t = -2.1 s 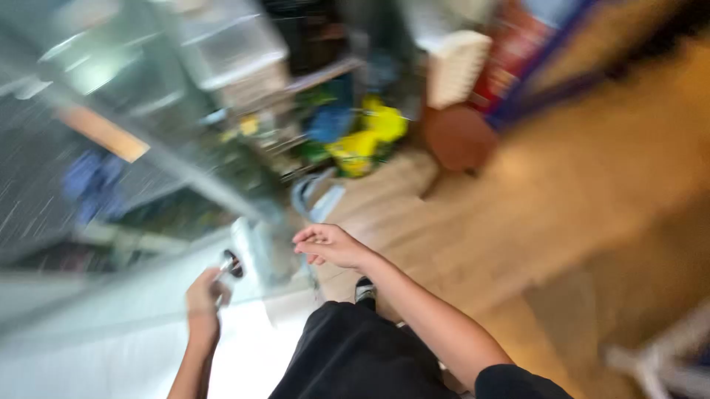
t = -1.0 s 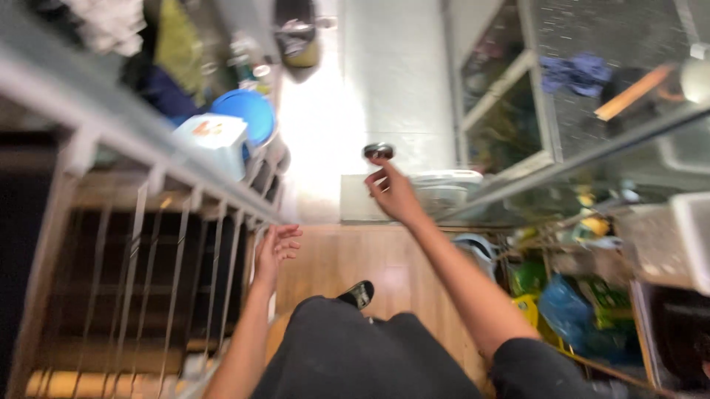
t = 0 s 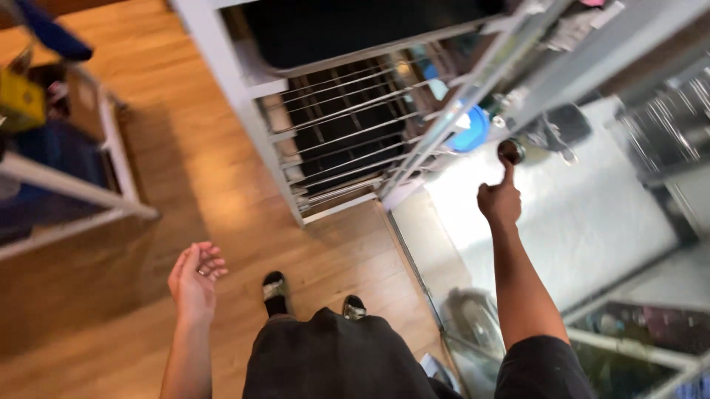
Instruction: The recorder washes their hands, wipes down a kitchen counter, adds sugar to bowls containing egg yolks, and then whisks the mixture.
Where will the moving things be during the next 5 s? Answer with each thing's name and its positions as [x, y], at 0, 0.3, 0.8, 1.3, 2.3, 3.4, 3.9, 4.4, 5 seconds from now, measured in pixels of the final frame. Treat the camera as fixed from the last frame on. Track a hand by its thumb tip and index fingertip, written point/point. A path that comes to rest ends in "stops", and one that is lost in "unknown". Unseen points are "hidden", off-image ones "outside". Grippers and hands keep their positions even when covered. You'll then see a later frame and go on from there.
glass door with round knob: [510, 152] [473, 160] hidden hidden hidden hidden hidden hidden hidden
left hand: [194, 251]/[207, 248] [143, 263]/[153, 258] outside/[5, 177] outside outside outside outside outside outside
right hand: [485, 188]/[502, 159] [455, 178]/[462, 178] [105, 162]/[109, 159] outside outside outside outside outside outside

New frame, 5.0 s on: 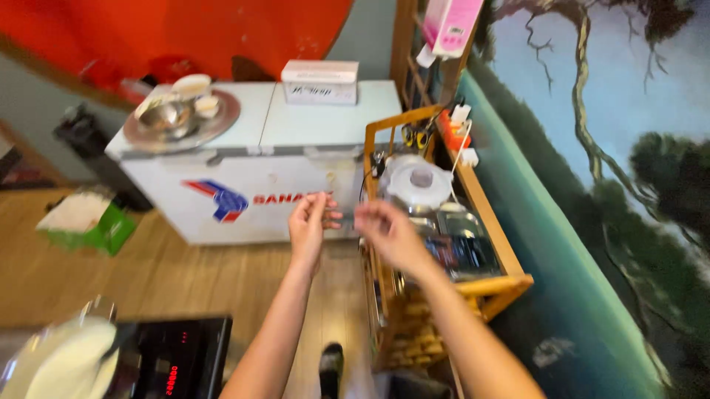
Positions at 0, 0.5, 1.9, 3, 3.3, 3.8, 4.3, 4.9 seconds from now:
white paper tissue: [426, 55] [425, 55] [212, 392] outside outside outside hidden hidden
left hand: [322, 197]/[331, 199] [294, 127]/[303, 130] [211, 360]/[247, 341] outside outside outside outside outside
right hand: [358, 225]/[356, 212] [425, 54]/[438, 62] [266, 344]/[266, 381] outside outside outside outside outside

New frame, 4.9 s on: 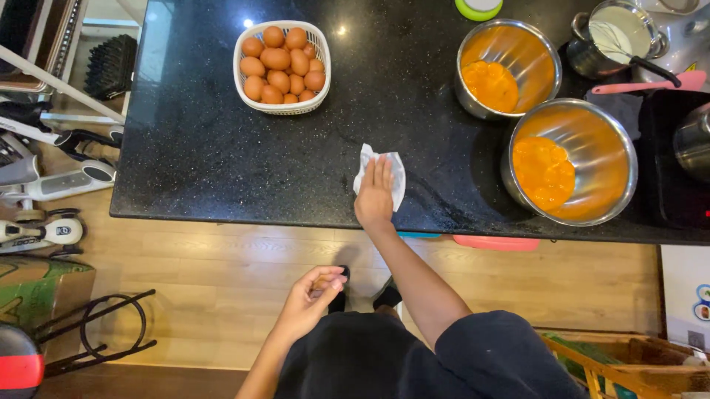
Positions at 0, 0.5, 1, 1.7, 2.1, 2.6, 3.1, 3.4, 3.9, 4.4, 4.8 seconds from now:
white paper tissue: [379, 177] [344, 202] [381, 190] [366, 176] [321, 178] [410, 169] [578, 227] [509, 218] [547, 230] [494, 286] [481, 353]
left hand: [338, 285]/[341, 272] [322, 273]/[326, 263] [312, 268]/[320, 258] [296, 261]/[301, 248] [277, 258]/[286, 250] [309, 234]/[319, 231] [397, 216]/[402, 216] [468, 212]/[468, 212] [493, 210]/[492, 212] [473, 259]/[473, 259] [448, 262]/[448, 262]
right hand: [363, 184]/[374, 159] [356, 200]/[350, 183] [393, 199]/[381, 179] [336, 212]/[366, 172] [309, 215]/[328, 175] [373, 188]/[408, 169] [537, 234]/[565, 217] [486, 226]/[512, 210] [538, 245]/[542, 226] [501, 289]/[505, 287] [491, 354]/[486, 346]

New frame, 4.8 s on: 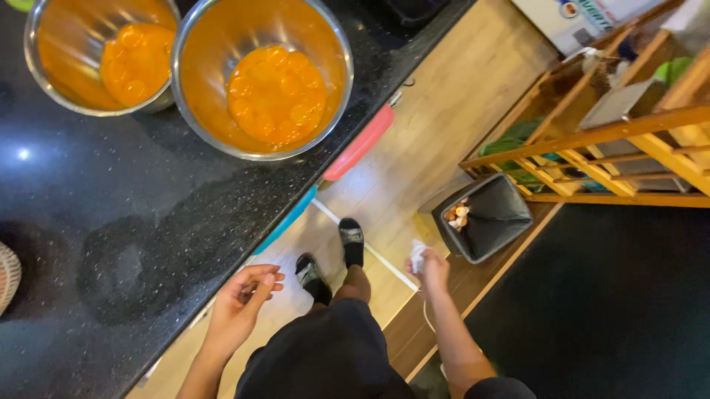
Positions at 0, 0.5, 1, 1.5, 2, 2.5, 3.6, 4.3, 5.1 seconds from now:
white paper tissue: [418, 257] [475, 225] [397, 172] [379, 154] [403, 143] [398, 132] [431, 191] [489, 214] hidden
left hand: [270, 280]/[278, 271] [304, 240]/[309, 234] [381, 204]/[381, 205] [355, 215]/[357, 216] unknown
right hand: [425, 252]/[418, 247] [484, 223]/[482, 223] [399, 175]/[401, 176] [376, 163]/[376, 160] [396, 153]/[397, 149] [393, 138]/[394, 135] [426, 203]/[430, 201] [423, 218]/[424, 212] [373, 33]/[377, 28]

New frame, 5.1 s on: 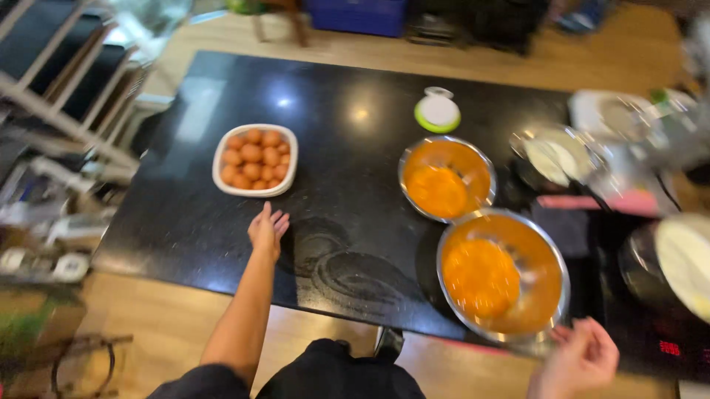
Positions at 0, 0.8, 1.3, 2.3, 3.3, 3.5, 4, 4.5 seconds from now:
white basket of eggs: [255, 161] [230, 102] [226, 85] stops
smaller steel bowl of yolks: [447, 178] [447, 178] [447, 170] [279, 227] [365, 211] [365, 208] [357, 206] [357, 206]
green and white kitchen scale: [437, 112] [437, 112] [437, 112] [383, 208] hidden hidden [373, 250] [373, 250]
left hand: [268, 206]/[272, 210] [224, 126]/[231, 133] [402, 180]/[397, 180] [262, 273]/[259, 269] [329, 235]/[326, 235] [328, 232]/[326, 235] [318, 267]/[324, 282] [362, 360]/[360, 360]
right hand: [580, 321]/[585, 321] [586, 292]/[590, 296] [542, 186]/[548, 184] [407, 207]/[370, 177] [370, 270]/[384, 255] [378, 289]/[390, 269] [370, 279]/[381, 255] [422, 344]/[431, 337]

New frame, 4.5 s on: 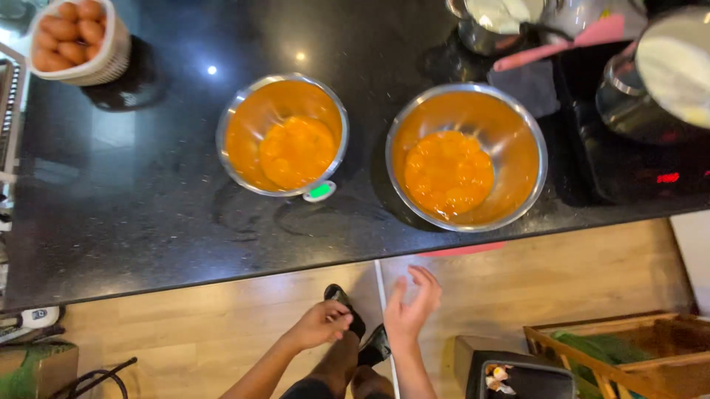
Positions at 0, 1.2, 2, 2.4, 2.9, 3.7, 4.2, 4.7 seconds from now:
stack of small steel trays: hidden [345, 231] [354, 240] [332, 267] [230, 271] [193, 256] [207, 259] [196, 256]
large steel tray: hidden [456, 227] [452, 238] [437, 263] [312, 270] [268, 249] [261, 250] [262, 254]
left hand: [346, 310]/[345, 311] [320, 243]/[318, 249] [331, 271]/[331, 265] [305, 319]/[310, 311] [201, 303]/[205, 298] [164, 257]/[163, 254] [234, 264]/[227, 259] [210, 244]/[208, 241]
right hand: [396, 276]/[403, 266] [435, 252]/[430, 252] [434, 256]/[432, 262] [416, 297]/[416, 301] [296, 298]/[298, 300] [249, 265]/[262, 257] [269, 265]/[288, 250] [250, 269]/[272, 244]

